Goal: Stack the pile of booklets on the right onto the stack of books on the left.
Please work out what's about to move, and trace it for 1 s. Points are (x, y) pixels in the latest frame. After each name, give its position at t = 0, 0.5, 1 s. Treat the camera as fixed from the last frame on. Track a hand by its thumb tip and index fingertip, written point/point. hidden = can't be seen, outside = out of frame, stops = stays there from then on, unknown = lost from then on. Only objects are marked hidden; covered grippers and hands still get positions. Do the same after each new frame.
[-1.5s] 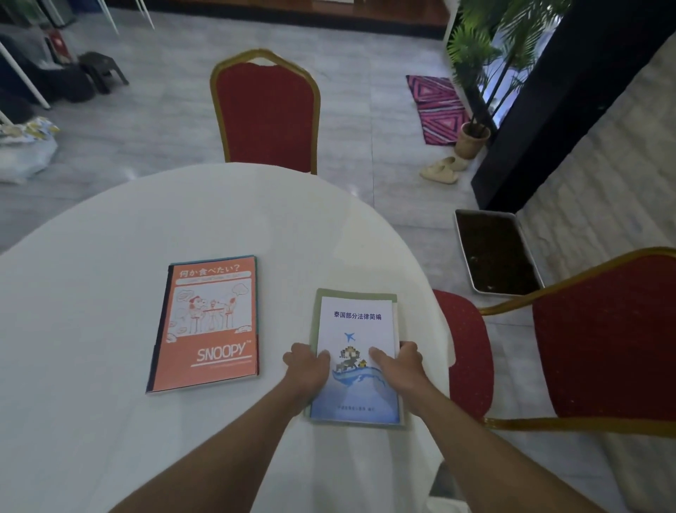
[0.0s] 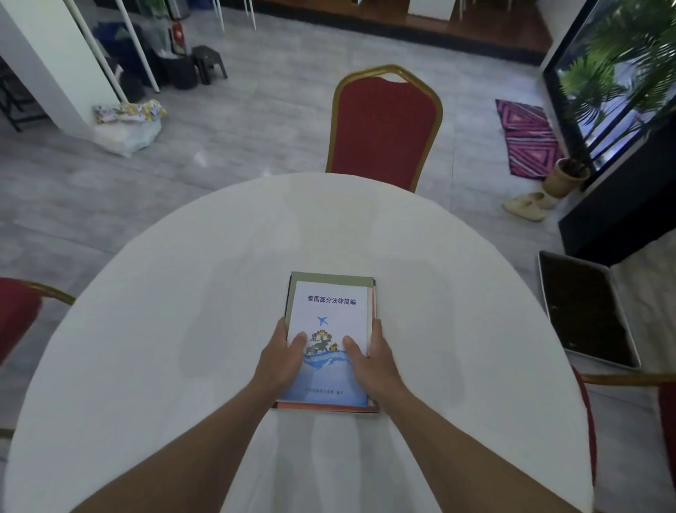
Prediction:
right hand: (345, 335)/(366, 323) (352, 335)/(379, 323) (343, 349)/(362, 331)

